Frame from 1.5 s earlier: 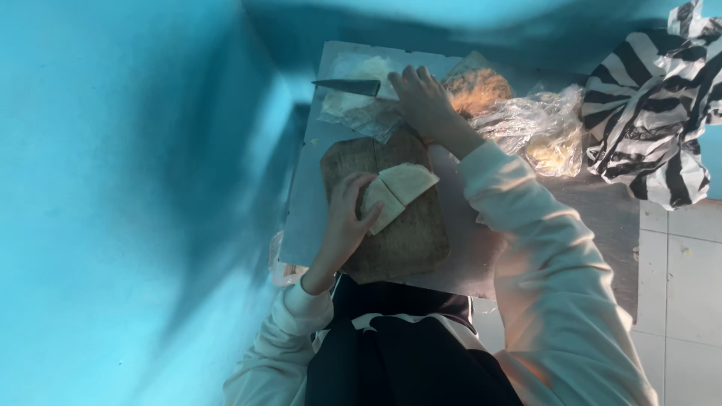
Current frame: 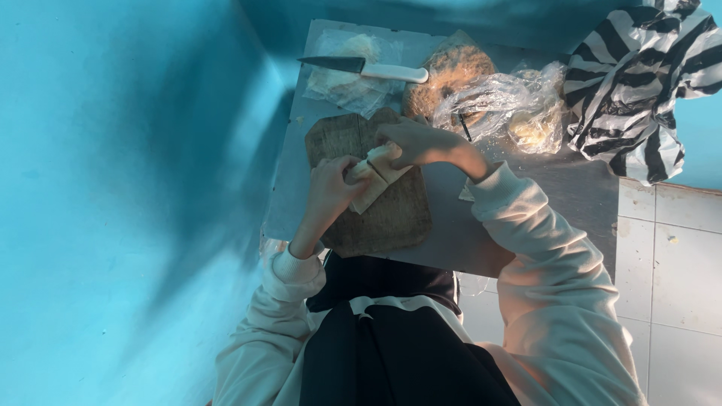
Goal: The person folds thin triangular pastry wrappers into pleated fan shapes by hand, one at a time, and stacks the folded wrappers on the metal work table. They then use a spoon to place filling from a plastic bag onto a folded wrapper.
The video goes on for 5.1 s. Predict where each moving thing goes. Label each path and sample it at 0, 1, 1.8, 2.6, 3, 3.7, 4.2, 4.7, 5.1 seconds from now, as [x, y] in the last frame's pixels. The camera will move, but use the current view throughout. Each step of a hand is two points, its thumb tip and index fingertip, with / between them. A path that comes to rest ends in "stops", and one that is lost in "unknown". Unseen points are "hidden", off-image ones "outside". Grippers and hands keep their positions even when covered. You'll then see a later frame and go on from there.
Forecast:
thick stack of triangular pastry wrappers: [365, 187] [351, 171] [344, 164] stops
thick stack of triangular pastry wrappers: [389, 162] [393, 222] [374, 213] stops
pastry wrapper with filling: [466, 192] [466, 192] [466, 192] [478, 188] [473, 191] [476, 199] [486, 197] stops
left hand: [369, 182]/[364, 165] [351, 162]/[342, 149] [321, 215]/[309, 195] [463, 204]/[450, 191] [460, 202]/[444, 196] [463, 217]/[449, 200] [466, 214]/[472, 197] [464, 221]/[473, 206] [463, 218]/[471, 204]
right hand: [385, 171]/[373, 143] [393, 225]/[397, 200] [404, 235]/[423, 210] [496, 186]/[506, 181] [488, 195]/[492, 194] [477, 219]/[484, 210] [481, 221]/[485, 211] stops

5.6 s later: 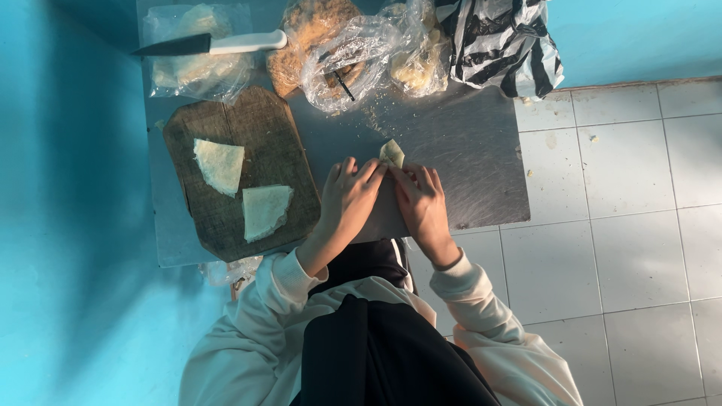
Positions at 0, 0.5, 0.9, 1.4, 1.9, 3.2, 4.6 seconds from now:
left hand: [374, 183]/[381, 165] [373, 176]/[373, 173] [374, 176]/[372, 176] [384, 162]/[381, 159] [382, 170]/[384, 162] [396, 156]/[382, 153] [390, 152]/[389, 141]
right hand: [398, 185]/[394, 166] [393, 186]/[393, 169] [396, 182]/[393, 169] [398, 169]/[396, 159] [401, 171]/[400, 160] [402, 161]/[398, 149] [400, 153]/[399, 143]

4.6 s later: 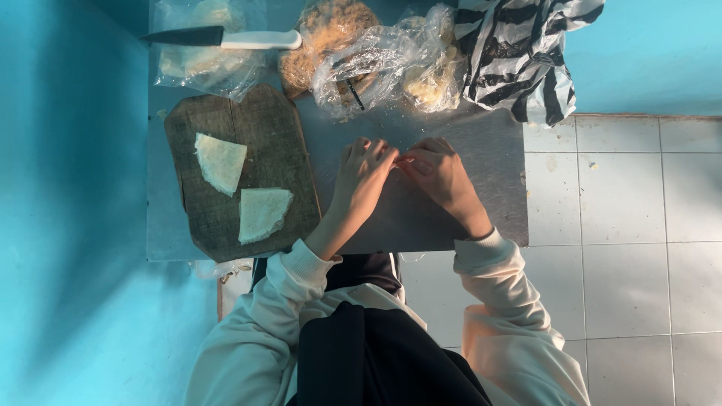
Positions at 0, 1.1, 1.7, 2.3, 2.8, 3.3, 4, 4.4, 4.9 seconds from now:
pastry wrapper with filling: [400, 161] [396, 156] [398, 151] [420, 150] [444, 301] hidden hidden hidden hidden
left hand: [393, 163]/[393, 152] [392, 158]/[389, 152] [383, 163]/[387, 154] [528, 369]/[573, 353] outside outside outside [328, 313]/[332, 284] [258, 246]/[240, 219]
right hand: [404, 166]/[404, 155] [406, 163]/[404, 152] [406, 163]/[403, 147] [429, 168]/[433, 152] [450, 304]/[445, 293] [397, 225]/[396, 218] [413, 255]/[416, 250] [396, 271]/[387, 260] [281, 209]/[280, 181]

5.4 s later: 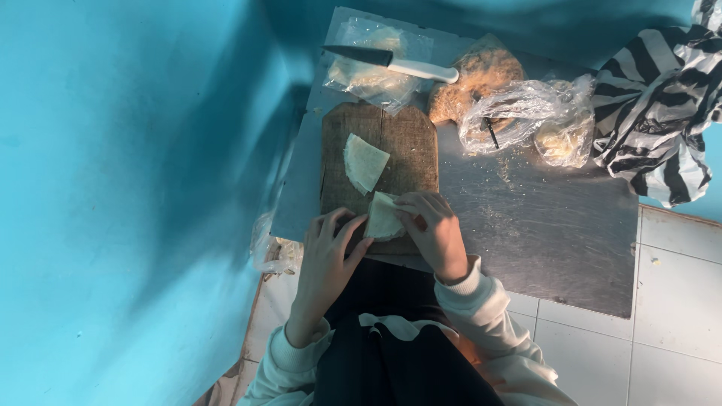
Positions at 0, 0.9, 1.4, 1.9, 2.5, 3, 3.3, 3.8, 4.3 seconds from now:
thin stack of triangular pastry wrappers: [385, 212] [432, 222] [508, 235] [502, 244] [466, 240] [475, 246] [477, 246] [454, 202] [450, 211]
single triangular pastry wrapper: hidden hidden hidden hidden [510, 239] [530, 235] [533, 228] [504, 190] [502, 202]
left hand: [372, 241]/[365, 215] [408, 211]/[427, 183] [500, 199]/[557, 206] [484, 212]/[539, 215] [462, 216]/[492, 213] [481, 233]/[496, 231] [483, 237]/[497, 221] [455, 186]/[467, 176] [453, 196]/[465, 191]
right hand: [399, 216]/[400, 200] [454, 221]/[458, 208] [524, 241]/[535, 224] [475, 279]/[496, 266] [519, 228]/[518, 226] [546, 204]/[543, 201] [548, 200]/[549, 196] [520, 175]/[523, 174] [511, 199]/[516, 200]

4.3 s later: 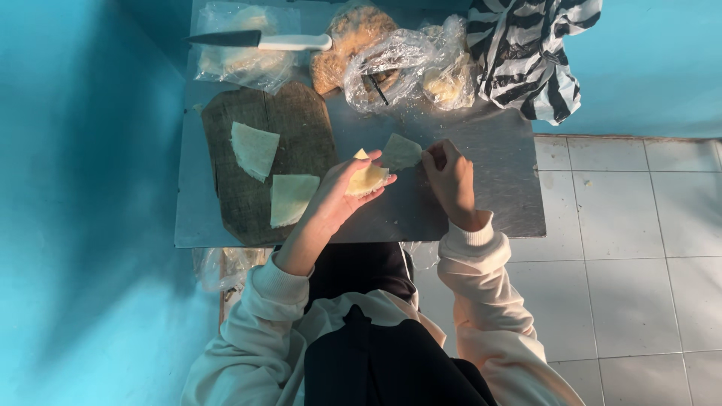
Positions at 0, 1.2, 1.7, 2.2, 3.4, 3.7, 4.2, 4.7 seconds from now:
thin stack of triangular pastry wrappers: [367, 177] [385, 199] [381, 198] [375, 195] [385, 205] [381, 204] [380, 196] [380, 193]
single triangular pastry wrapper: hidden hidden hidden hidden [427, 189] [412, 190] [410, 173] [399, 157]
left hand: [364, 161]/[378, 155] [350, 176]/[403, 158] [355, 179]/[397, 159] [358, 181]/[384, 160] [377, 192]/[401, 187] [370, 190]/[398, 188] [384, 191]/[393, 176] [394, 188]/[389, 173]
right hand: [423, 152]/[429, 151] [370, 230]/[380, 215] [378, 215]/[384, 209] [376, 217]/[377, 204] [438, 192]/[436, 184] [453, 174]/[441, 173] [423, 172]/[427, 165] [410, 161]/[416, 157]

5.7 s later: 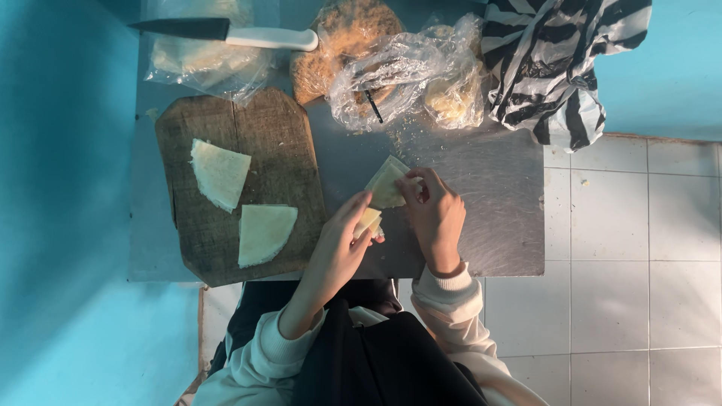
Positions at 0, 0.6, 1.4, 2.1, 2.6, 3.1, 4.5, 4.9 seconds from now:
thin stack of triangular pastry wrappers: [368, 223] [353, 212] [175, 141] [339, 223] [349, 225] [359, 236] [363, 234] [357, 239]
single triangular pastry wrapper: hidden hidden hidden hidden hidden [370, 232] [389, 216] [393, 211]
left hand: [371, 227]/[371, 190] [351, 206]/[370, 174] [164, 121]/[189, 91] [333, 207]/[361, 158] [326, 208]/[362, 166] [349, 239]/[390, 188] [349, 228]/[391, 211] [346, 237]/[374, 213]
right hand: [400, 182]/[411, 176] [430, 182]/[442, 173] [539, 211]/[536, 214] [441, 237]/[444, 226] [351, 268]/[370, 246] [394, 239]/[403, 227] [419, 212]/[410, 208] [405, 208]/[411, 200]

